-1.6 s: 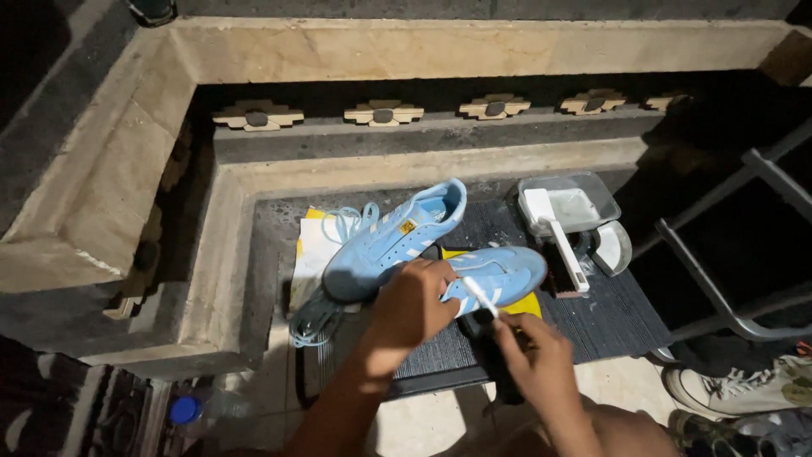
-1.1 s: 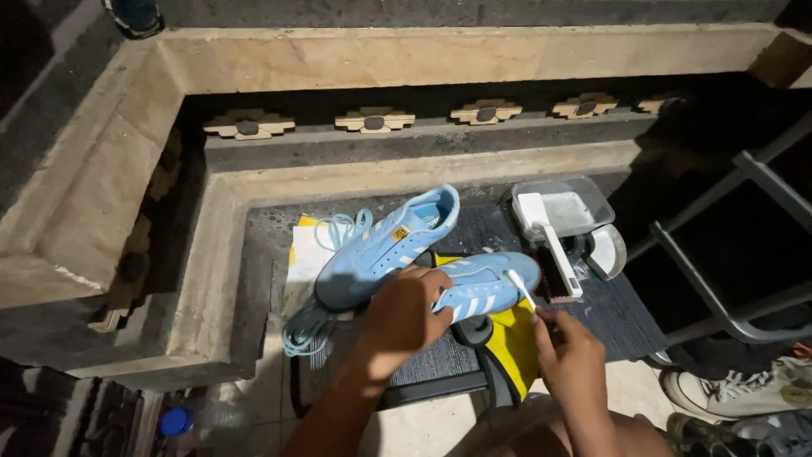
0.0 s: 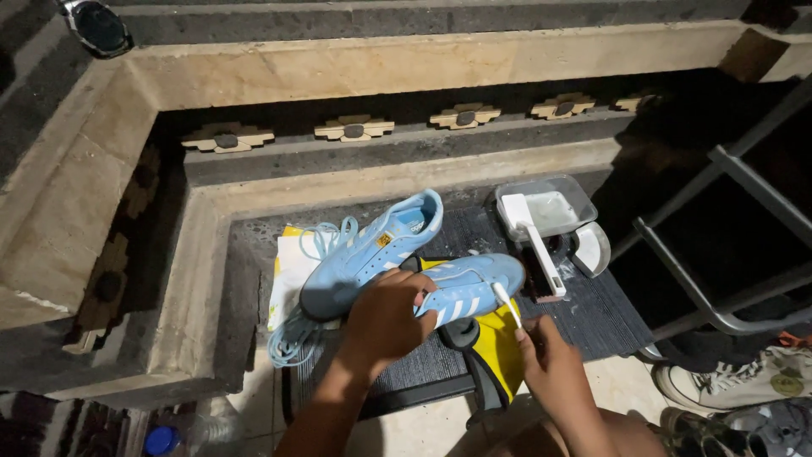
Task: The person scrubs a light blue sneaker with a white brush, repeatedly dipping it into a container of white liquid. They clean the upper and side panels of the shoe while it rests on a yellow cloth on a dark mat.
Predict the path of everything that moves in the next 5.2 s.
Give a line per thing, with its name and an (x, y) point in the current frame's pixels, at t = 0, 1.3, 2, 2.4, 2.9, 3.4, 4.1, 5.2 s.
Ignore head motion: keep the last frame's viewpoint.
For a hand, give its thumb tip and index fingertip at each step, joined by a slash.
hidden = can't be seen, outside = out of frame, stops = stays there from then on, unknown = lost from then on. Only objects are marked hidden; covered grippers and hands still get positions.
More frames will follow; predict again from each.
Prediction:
light blue sneaker: (449, 292) (447, 292) (442, 282) (439, 281) (439, 277) (439, 275) (438, 274) (440, 286)
small white toothbrush: (515, 315) (502, 315) (500, 304) (503, 296) (489, 301) (502, 295) (484, 308) (506, 307)
left hand: (432, 315)/(433, 291) (476, 312)/(464, 293) (466, 288)/(457, 284) (466, 287)/(459, 284) (463, 284)/(458, 274) (464, 285)/(458, 273) (460, 280)/(451, 277) (470, 307)/(464, 303)
right hand: (518, 335)/(521, 341) (511, 335)/(508, 335) (508, 328)/(506, 323) (509, 318)/(507, 310) (498, 323)/(497, 319) (507, 318)/(507, 316) (492, 333)/(495, 327) (514, 330)/(511, 330)

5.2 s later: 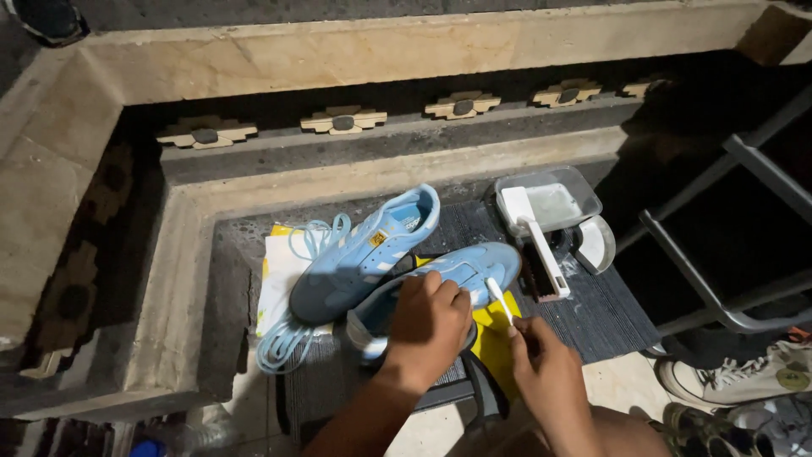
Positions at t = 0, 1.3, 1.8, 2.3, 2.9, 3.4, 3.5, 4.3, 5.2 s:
small white toothbrush: (506, 310) (514, 292) (498, 288) (496, 287) (514, 283) (511, 293) (523, 288) (514, 287) (502, 277)
left hand: (468, 312)/(462, 307) (401, 288)/(390, 303) (400, 311)/(411, 277) (404, 304)/(413, 282) (401, 315)/(413, 282) (405, 309)/(411, 282) (406, 304)/(412, 284) (410, 294)/(410, 286) (406, 296)/(409, 278)
right hand: (515, 334)/(511, 333) (518, 312)/(521, 301) (502, 313)/(498, 301) (505, 313)/(500, 298) (521, 308)/(519, 290) (522, 324)/(515, 304) (529, 316)/(525, 304) (521, 311)/(518, 300) (511, 303)/(504, 290)

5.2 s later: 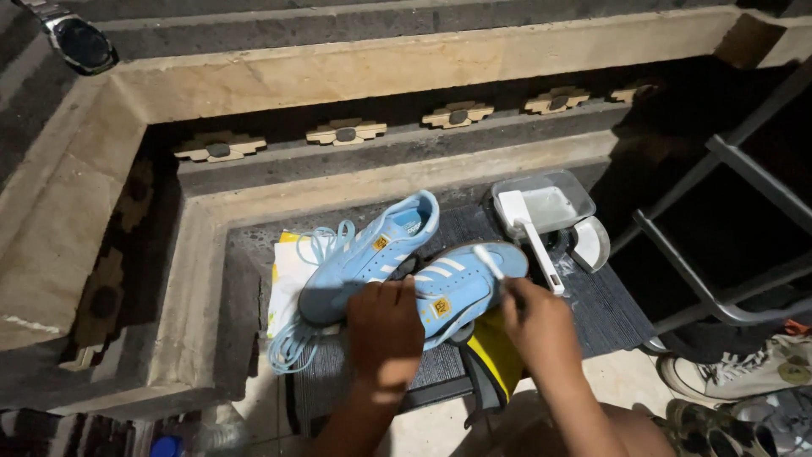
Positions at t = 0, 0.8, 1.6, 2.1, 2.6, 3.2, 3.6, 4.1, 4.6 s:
light blue sneaker: (444, 291) (446, 293) (447, 291) (445, 291) (446, 290) (439, 291) (423, 278) (423, 278) (443, 286)
small white toothbrush: (499, 274) (457, 279) (471, 297) (462, 300) (503, 285) (581, 221) (574, 223) (566, 226) (558, 228)
left hand: (408, 294)/(410, 277) (408, 297)/(412, 279) (411, 302)/(414, 280) (410, 291)/(411, 290) (415, 292)/(407, 285) (505, 265)/(493, 259) (564, 206)/(555, 207) (531, 197)/(522, 200) (415, 277)/(410, 288)
right hand: (508, 298)/(502, 287) (472, 290)/(468, 293) (483, 314)/(477, 311) (470, 320)/(470, 317) (512, 307)/(509, 300) (592, 242)/(590, 229) (574, 210)/(568, 212) (573, 206)/(565, 210) (565, 236)/(561, 230)

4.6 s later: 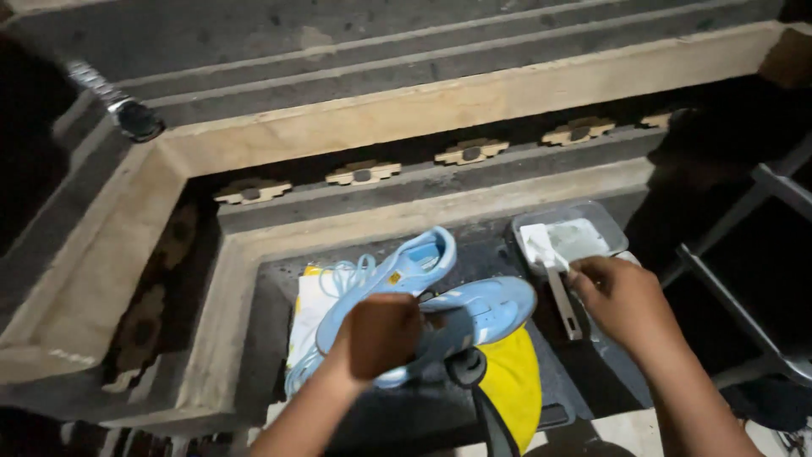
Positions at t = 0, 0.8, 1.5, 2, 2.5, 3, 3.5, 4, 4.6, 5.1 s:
light blue sneaker: (447, 324) (452, 326) (461, 320) (463, 321) (463, 321) (460, 323) (455, 322) (456, 321) (451, 323) (449, 323)
small white toothbrush: (567, 268) (516, 311) (526, 315) (519, 319) (518, 324) (520, 325) (509, 323) (490, 334) (508, 327) (490, 335)
left hand: (411, 315)/(408, 326) (445, 327)/(432, 313) (452, 328)/(470, 286) (466, 287)/(459, 312) (443, 304)/(444, 315) (447, 317)/(446, 321) (437, 317)/(427, 285) (436, 311)/(422, 282) (441, 329)/(432, 288) (443, 339)/(428, 282)
right hand: (574, 277)/(572, 270) (525, 337)/(521, 327) (535, 340)/(533, 327) (530, 347)/(526, 333) (528, 352)/(527, 338) (531, 356)/(527, 340) (519, 349)/(519, 330) (504, 368)/(501, 346) (520, 359)/(518, 335) (505, 367)/(497, 345)

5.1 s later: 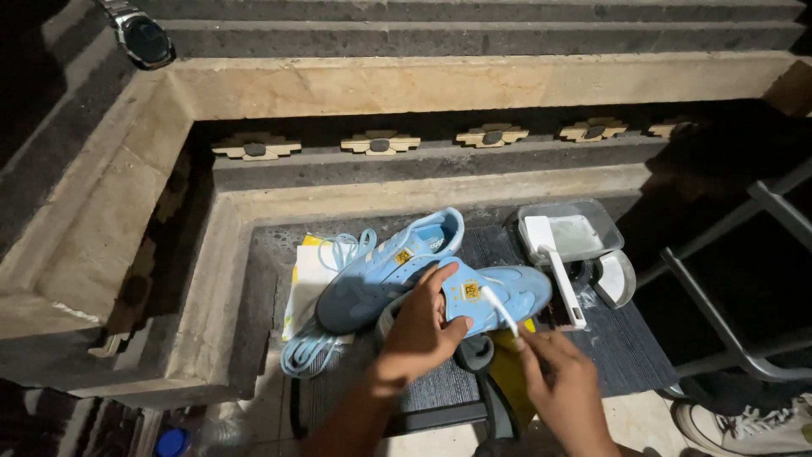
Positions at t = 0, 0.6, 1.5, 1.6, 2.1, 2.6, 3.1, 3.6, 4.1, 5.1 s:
small white toothbrush: (507, 317) (493, 313) (498, 320) (489, 314) (491, 333) (488, 301) (486, 286) (508, 292) (492, 294) (528, 317)
right hand: (522, 349)/(514, 327) (515, 341)/(504, 319) (524, 343)/(510, 329) (508, 339)/(497, 318) (519, 356)/(502, 335) (506, 326)/(496, 305) (499, 308)/(494, 288) (521, 314)/(516, 298) (503, 319)/(499, 299) (537, 346)/(535, 326)

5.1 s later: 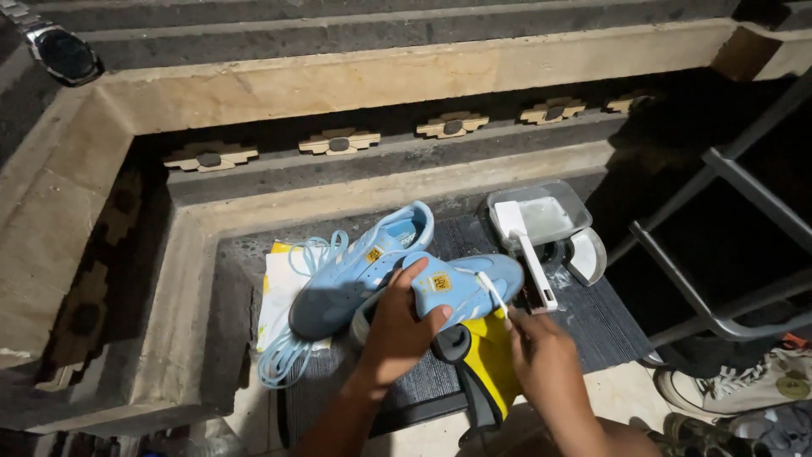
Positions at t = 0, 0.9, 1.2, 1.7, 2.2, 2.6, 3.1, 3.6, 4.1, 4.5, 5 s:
small white toothbrush: (500, 302) (478, 308) (481, 295) (487, 308) (518, 299) (503, 297) (517, 289) (515, 288) (504, 291) (507, 290) (518, 288)
right hand: (509, 331)/(507, 311) (485, 333)/(485, 319) (489, 319)/(490, 305) (497, 338)/(497, 326) (524, 326)/(526, 309) (516, 335)/(514, 304) (523, 316)/(524, 295) (522, 318)/(515, 300) (527, 336)/(507, 299) (512, 313)/(502, 314) (517, 316)/(519, 297)

